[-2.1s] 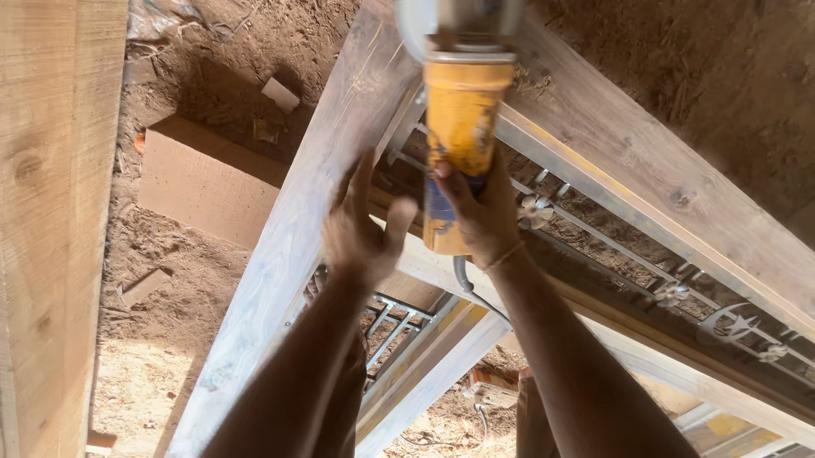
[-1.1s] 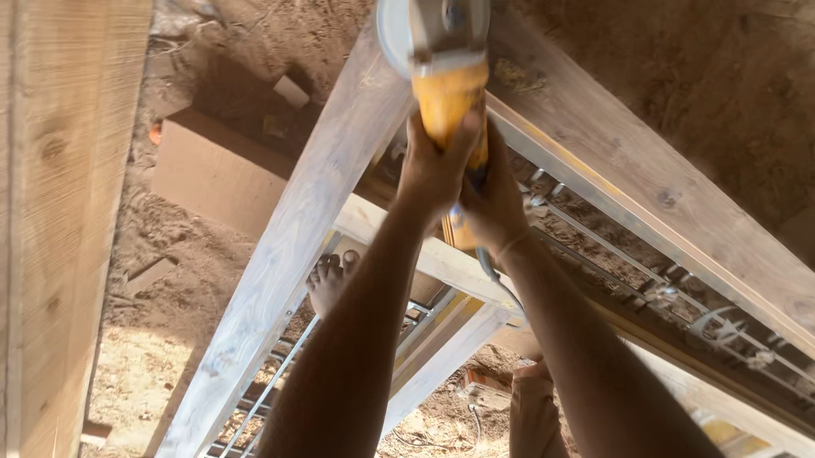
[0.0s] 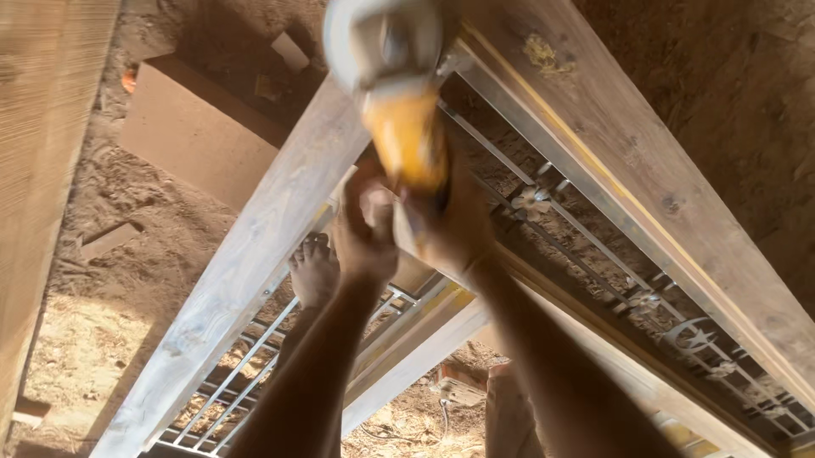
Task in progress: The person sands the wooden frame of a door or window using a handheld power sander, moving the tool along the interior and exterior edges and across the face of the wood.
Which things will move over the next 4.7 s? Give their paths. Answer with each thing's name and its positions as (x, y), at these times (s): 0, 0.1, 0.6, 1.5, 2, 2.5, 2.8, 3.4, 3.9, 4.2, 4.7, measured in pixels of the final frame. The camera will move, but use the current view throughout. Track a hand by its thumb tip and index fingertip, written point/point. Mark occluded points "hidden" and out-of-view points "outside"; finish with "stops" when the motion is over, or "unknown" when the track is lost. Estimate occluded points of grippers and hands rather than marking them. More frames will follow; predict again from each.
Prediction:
yellow angle grinder with sanding disc: (400, 108) (450, 53) (601, 142) (366, 226) (528, 68) (360, 218) (492, 84) (339, 207) (522, 346) (599, 400) (680, 425)
left hand: (391, 199)/(354, 170) (420, 176)/(351, 127) (436, 172)/(357, 101) (396, 245)/(382, 224) (431, 208)/(358, 151) (397, 248)/(391, 231) (505, 137)/(461, 119) (364, 232)/(352, 207) (544, 380)/(517, 341) (617, 435)/(588, 395) outside/(664, 423)
right hand: (405, 189)/(426, 141) (444, 141)/(468, 88) (571, 207)/(587, 159) (407, 281)/(421, 220) (511, 156)/(543, 102) (398, 278)/(416, 218) (462, 171)/(506, 117) (363, 262)/(390, 206) (514, 403)/(544, 362) (579, 443)/(603, 414) (651, 448)/(647, 432)

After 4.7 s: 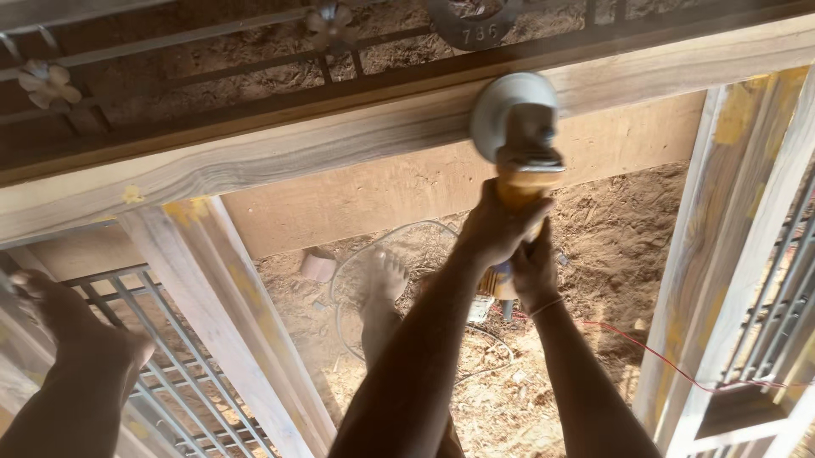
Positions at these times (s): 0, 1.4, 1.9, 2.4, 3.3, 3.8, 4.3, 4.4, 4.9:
yellow angle grinder with sanding disc: (527, 172) outside (32, 287) (350, 231) (663, 140) (492, 162) (369, 200) (339, 205) (158, 256)
left hand: (546, 204)/(502, 189) outside (41, 309)/(54, 286) (355, 269)/(344, 241) (700, 171)/(625, 151) (536, 188)/(492, 165) (396, 233)/(367, 199) (363, 237)/(339, 202) (182, 283)/(186, 260)
right hand: (509, 232)/(532, 209) outside (56, 353)/(68, 289) (368, 301)/(391, 253) (632, 200)/(641, 180) (485, 232)/(520, 196) (367, 276)/(405, 218) (340, 282)/(376, 222) (152, 328)/(187, 260)

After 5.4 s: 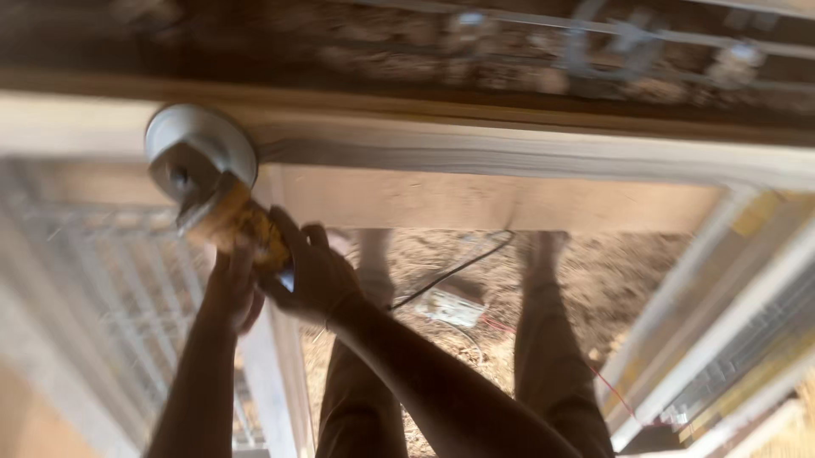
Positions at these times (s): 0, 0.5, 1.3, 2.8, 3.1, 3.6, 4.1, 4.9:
yellow angle grinder with sanding disc: (214, 207) (673, 229) outside (426, 212) (342, 206) (293, 185) (718, 256) (349, 202)
left hand: (242, 237)/(256, 221) (714, 264)/(663, 224) outside/(791, 210) (457, 244)/(424, 207) (368, 233)/(349, 207) (308, 221)/(310, 196) (417, 184)/(339, 104) (395, 254)/(386, 233)
right hand: (269, 280)/(290, 210) (658, 277)/(673, 238) (796, 242)/(789, 224) (425, 273)/(451, 217) (340, 265)/(368, 208) (320, 263)/(353, 196) (660, 315)/(708, 283) (414, 280)/(438, 203)

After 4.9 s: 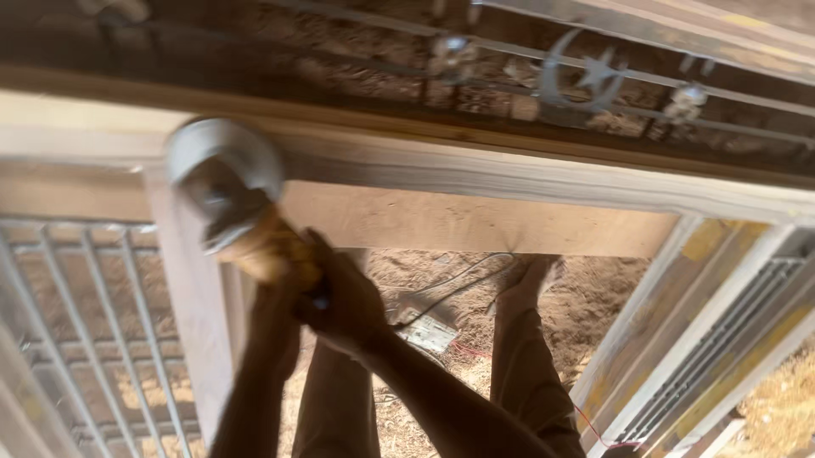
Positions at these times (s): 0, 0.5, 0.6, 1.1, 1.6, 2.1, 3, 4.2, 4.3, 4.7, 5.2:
yellow angle grinder with sanding disc: (242, 232) (470, 222) (540, 226) (712, 213) (802, 192) (657, 188) (595, 238) (523, 366) (524, 383) (436, 321) (467, 331)
left hand: (295, 277)/(293, 257) (501, 264)/(466, 234) (581, 260)/(535, 230) (755, 243)/(698, 220) (618, 217)/(621, 135) (697, 228)/(643, 199) (635, 278)/(596, 236) (554, 410)/(534, 364) (557, 426)/(535, 377) (520, 374)/(502, 330) (556, 360)/(527, 313)
right hand: (300, 300)/(322, 228) (486, 290)/(518, 230) (546, 283)/(566, 233) (675, 256)/(682, 234) (796, 221)/(763, 205) (623, 241)/(646, 222) (549, 286)/(574, 267) (485, 391)/(486, 372) (489, 405)/(483, 380) (419, 360)/(400, 340) (447, 395)/(451, 336)

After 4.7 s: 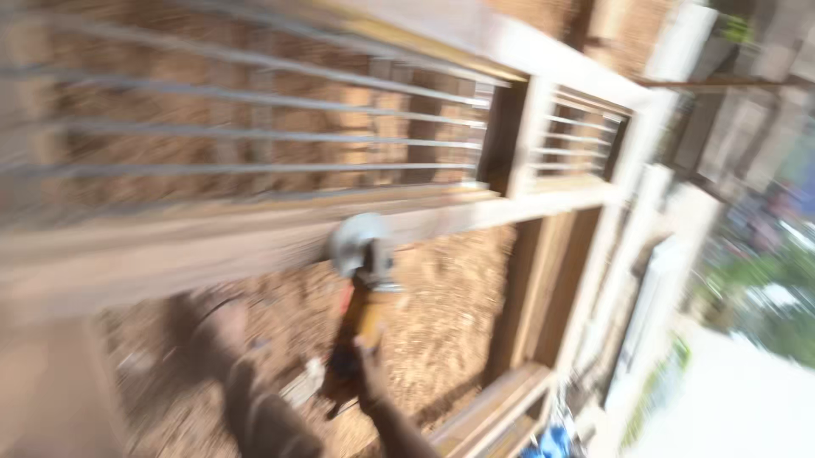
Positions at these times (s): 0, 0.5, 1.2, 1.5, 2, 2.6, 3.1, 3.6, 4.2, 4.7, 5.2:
yellow angle grinder with sanding disc: (369, 295) (263, 329) (248, 198) (259, 82) (313, 90) (509, 127) outside outside outside outside (52, 40)
left hand: (399, 288)/(369, 268) (360, 268)/(336, 251) (264, 223)/(252, 205) (266, 106)/(257, 98) (329, 119)/(313, 111) (519, 153)/(479, 134) outside outside outside outside (87, 37)/(107, 61)
right hand: (360, 342)/(364, 331) (267, 388)/(284, 333) (254, 258)/(285, 210) (270, 160)/(301, 121) (324, 168)/(353, 118) (479, 185)/(499, 164) outside outside outside outside (92, 56)/outside

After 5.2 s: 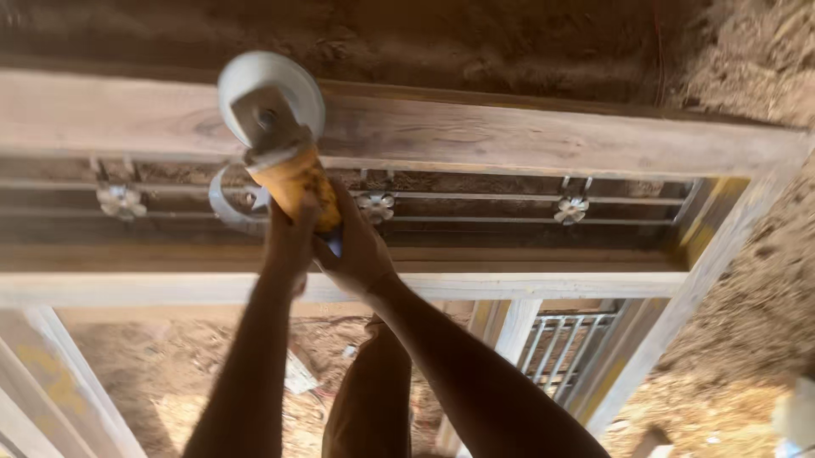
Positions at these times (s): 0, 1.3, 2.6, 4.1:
yellow angle grinder with sanding disc: (284, 163) (668, 176) (635, 248) (638, 203)
left hand: (313, 192)/(296, 174) (695, 211)/(647, 182) (668, 277)/(627, 241) (670, 241)/(617, 195)
right hand: (309, 236)/(339, 172) (634, 228)/(649, 205) (586, 292)/(612, 272) (592, 262)/(620, 237)

